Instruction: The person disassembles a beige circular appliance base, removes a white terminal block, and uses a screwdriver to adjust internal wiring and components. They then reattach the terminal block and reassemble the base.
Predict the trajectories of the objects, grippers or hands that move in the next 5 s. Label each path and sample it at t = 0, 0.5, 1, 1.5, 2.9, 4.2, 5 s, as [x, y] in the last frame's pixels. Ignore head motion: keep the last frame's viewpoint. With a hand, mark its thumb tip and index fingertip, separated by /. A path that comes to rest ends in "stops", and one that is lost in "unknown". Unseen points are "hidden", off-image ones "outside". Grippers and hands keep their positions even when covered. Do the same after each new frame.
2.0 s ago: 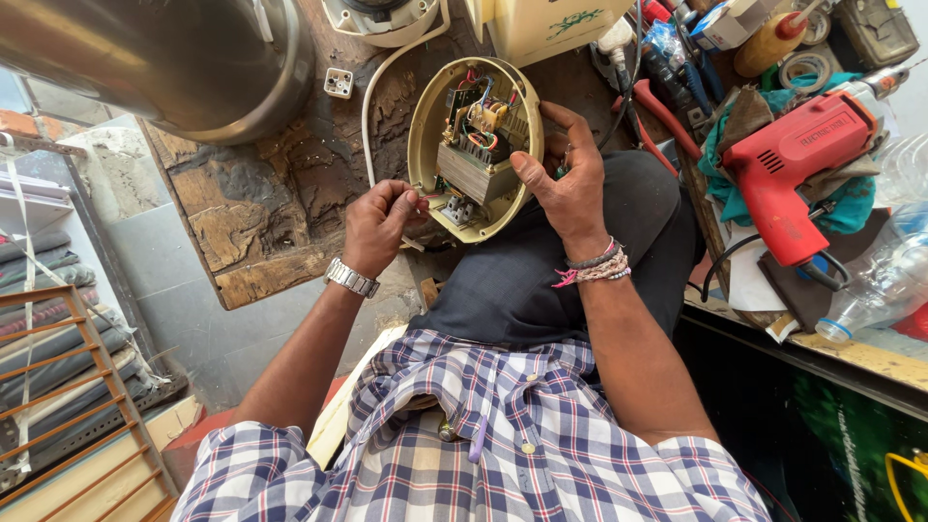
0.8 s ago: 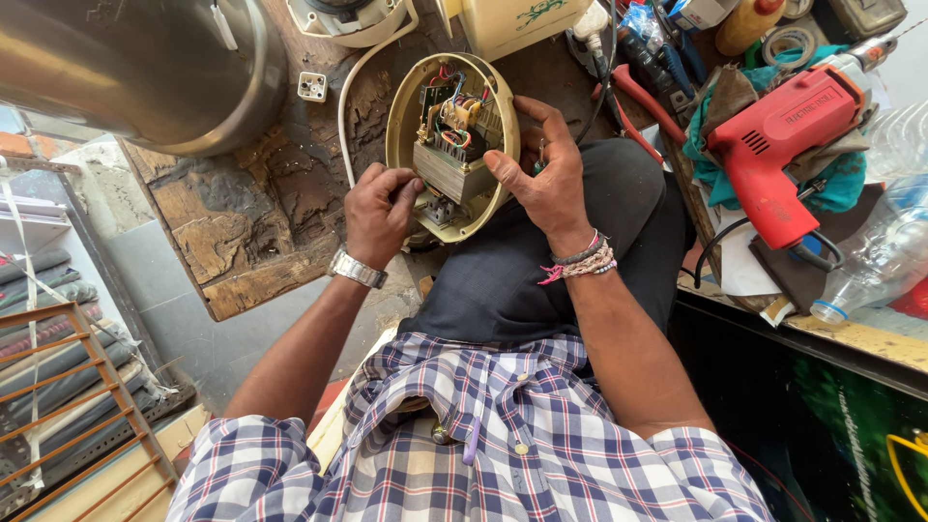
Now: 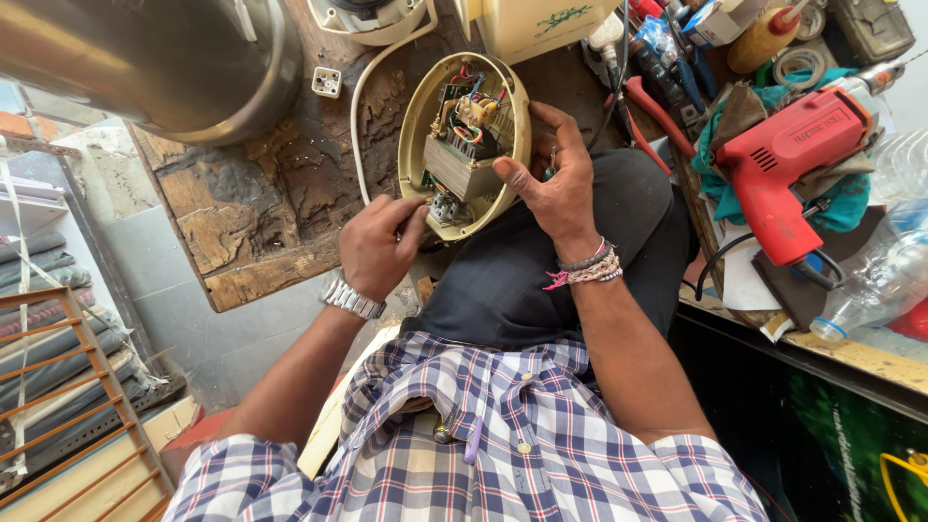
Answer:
beige circular appliance base: [464, 145] [463, 143] [464, 145] [464, 143] [491, 146] [452, 142] [507, 162]
green-handled screwdriver: [550, 170] [547, 169] [548, 170] [548, 169] [557, 170] [600, 207] [604, 233]
left hand: [424, 210]/[420, 202] [443, 205]/[434, 193] [427, 189]/[423, 178] [418, 202]/[415, 192] [453, 229]/[466, 209] [494, 216]/[492, 194] [555, 211]/[550, 180]
right hand: [497, 168]/[533, 107] [493, 166]/[528, 105] [494, 165]/[530, 110] [499, 160]/[531, 109] [556, 187]/[559, 159] [597, 224]/[606, 198] [613, 236]/[614, 227]

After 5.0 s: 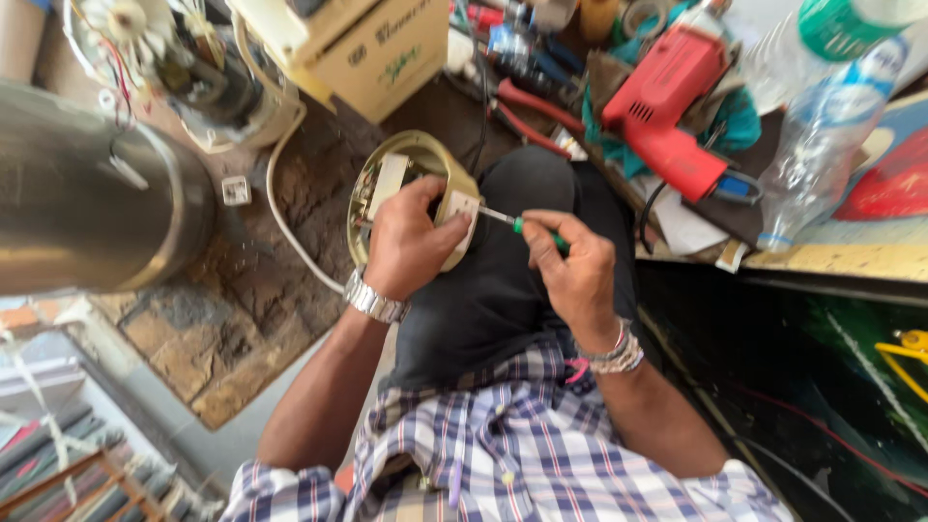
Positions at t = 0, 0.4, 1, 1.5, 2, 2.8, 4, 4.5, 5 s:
green-handled screwdriver: [519, 225] [532, 230] [527, 226] [529, 221] [509, 218] [501, 196] [522, 215] stops
left hand: [468, 222]/[455, 195] [484, 223]/[472, 200] [484, 225]/[472, 202] [485, 219]/[472, 202] [478, 225]/[468, 211] [481, 211]/[472, 197] [467, 215]/[461, 192] [473, 221]/[468, 191] [474, 221]/[470, 194]
right hand: [526, 226]/[528, 216] [537, 229]/[539, 223] [539, 229]/[534, 224] [529, 232]/[546, 180] [519, 215]/[506, 229] [534, 209]/[510, 183] [530, 228]/[528, 210] [530, 219]/[535, 207] [535, 212]/[536, 209]

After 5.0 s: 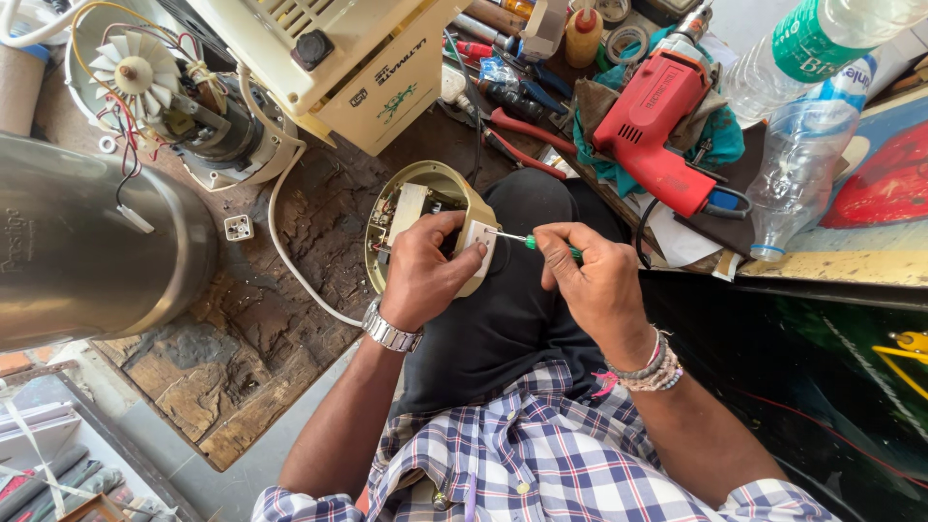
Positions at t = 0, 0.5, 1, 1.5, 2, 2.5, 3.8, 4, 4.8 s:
beige circular appliance base: [428, 225] [417, 215] [415, 212] [411, 212] [408, 212] [408, 217] stops
green-handled screwdriver: [531, 242] [531, 230] [520, 226] [522, 214] [531, 223] [528, 223] [532, 230] [533, 233] [504, 238]
left hand: [480, 249]/[475, 222] [494, 232]/[484, 210] [492, 228]/[483, 218] stops
right hand: [540, 238]/[540, 234] [543, 243]/[531, 220] [530, 239]/[518, 220] [537, 224]/[530, 207] [532, 228]/[542, 220] [536, 229]/[533, 213] [550, 222]/[538, 225] [539, 240]/[540, 226] [510, 252]/[515, 222]

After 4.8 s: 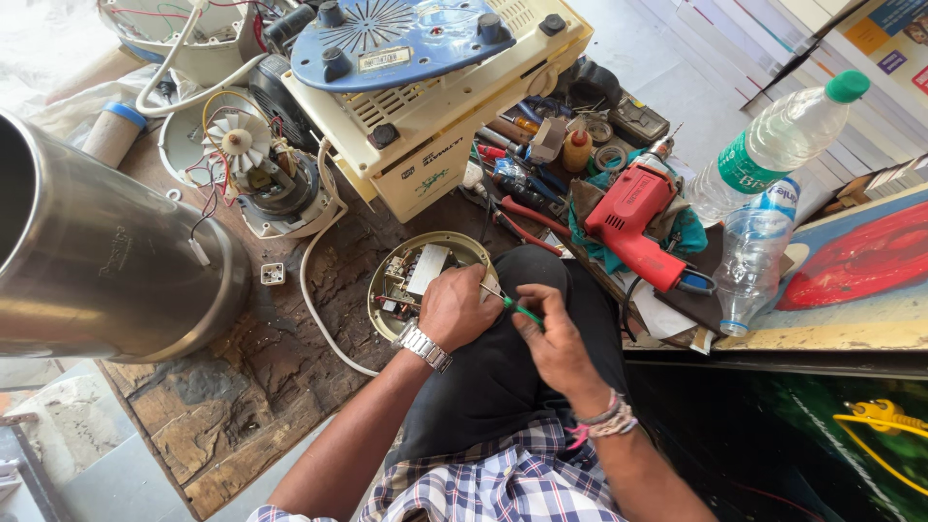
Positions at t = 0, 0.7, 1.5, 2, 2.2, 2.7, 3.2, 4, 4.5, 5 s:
beige circular appliance base: [428, 283] [404, 276] [412, 276] [413, 276] [414, 274] [412, 276] [406, 276] [405, 274] [387, 268] [322, 286]
green-handled screwdriver: [510, 303] [472, 260] [474, 254] [471, 253] [458, 249] [452, 244] hidden hidden [417, 236] [425, 296]
left hand: [495, 296]/[481, 287] [409, 261]/[413, 246] [422, 266]/[425, 247] [426, 266]/[429, 244] [426, 264]/[429, 246] [425, 262]/[429, 242] [418, 258]/[423, 241] [412, 254]/[416, 237] [389, 249]/[401, 236] [247, 277]/[260, 263]
right hand: [516, 316]/[520, 290] [476, 261]/[484, 251] [456, 248]/[464, 246] [453, 248]/[463, 245] [458, 245]/[474, 242] [456, 232]/[459, 204] [449, 249]/[407, 223] [440, 239]/[413, 221] [431, 247]/[417, 225] [434, 300]/[425, 293]

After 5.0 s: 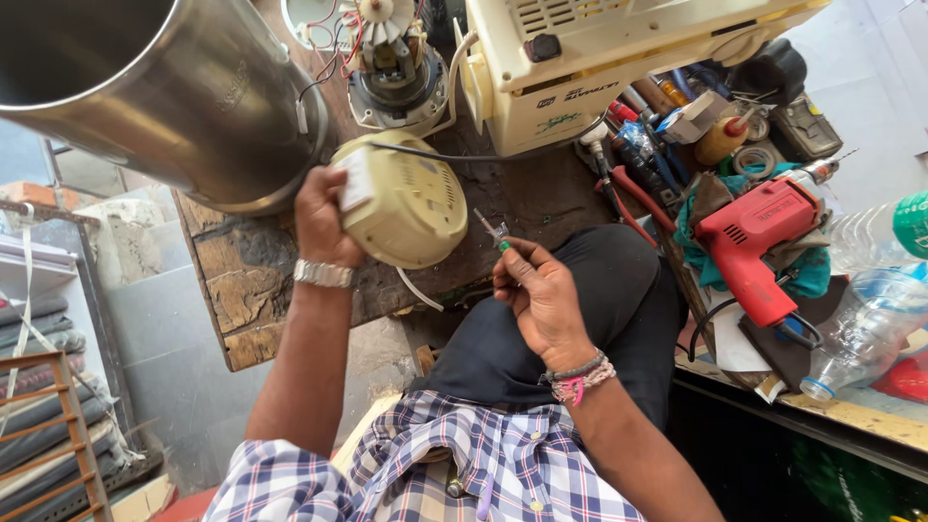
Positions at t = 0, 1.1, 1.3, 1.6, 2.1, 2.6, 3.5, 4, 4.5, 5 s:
beige circular appliance base: [402, 199] [409, 207] [479, 189] [507, 184] [501, 179] [484, 187] [485, 190] [476, 189] [481, 196] [480, 196]
green-handled screwdriver: [503, 245] [522, 238] [556, 221] [559, 220] [550, 227] [547, 164] [546, 210] [559, 211] [541, 153] hidden
left hand: [335, 165]/[350, 155] [368, 194]/[369, 184] [483, 174]/[439, 149] [533, 176]/[511, 157] [492, 153]/[490, 151] [482, 158]/[493, 159] [463, 156]/[481, 147] [469, 162]/[481, 144] [482, 172]/[491, 155] [486, 173]/[492, 161]
right hand: [512, 253]/[503, 242] [525, 248]/[526, 234] [557, 234]/[564, 220] [559, 233]/[561, 218] [548, 236]/[554, 218] [548, 167]/[560, 151] [554, 220]/[551, 201] [572, 214]/[568, 204] [525, 149]/[533, 141] [511, 140]/[547, 164]

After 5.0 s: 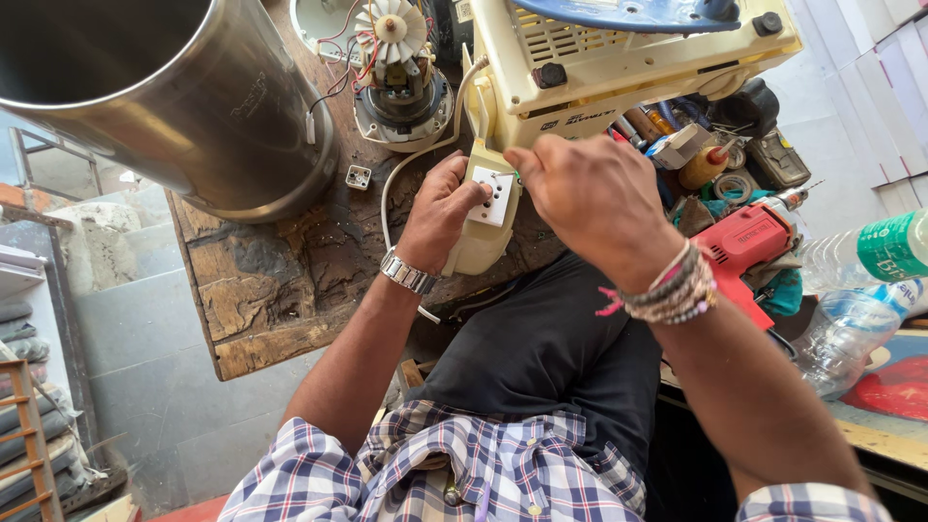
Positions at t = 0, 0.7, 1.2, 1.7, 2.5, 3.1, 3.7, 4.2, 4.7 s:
left hand: [488, 189]/[494, 178] [489, 189]/[497, 184] [481, 189]/[492, 180] [487, 187]/[498, 174] [478, 180]/[490, 163] [475, 180]/[490, 161] [472, 184]/[488, 149] [474, 183]/[489, 166] [459, 170]/[477, 162]
right hand: [517, 159]/[549, 183] [483, 157]/[476, 134] [506, 106]/[473, 107] [508, 105]/[485, 97] [496, 158]/[496, 155] [474, 143]/[507, 152] [499, 139]/[509, 118] [481, 135]/[485, 123] [478, 158]/[465, 133]

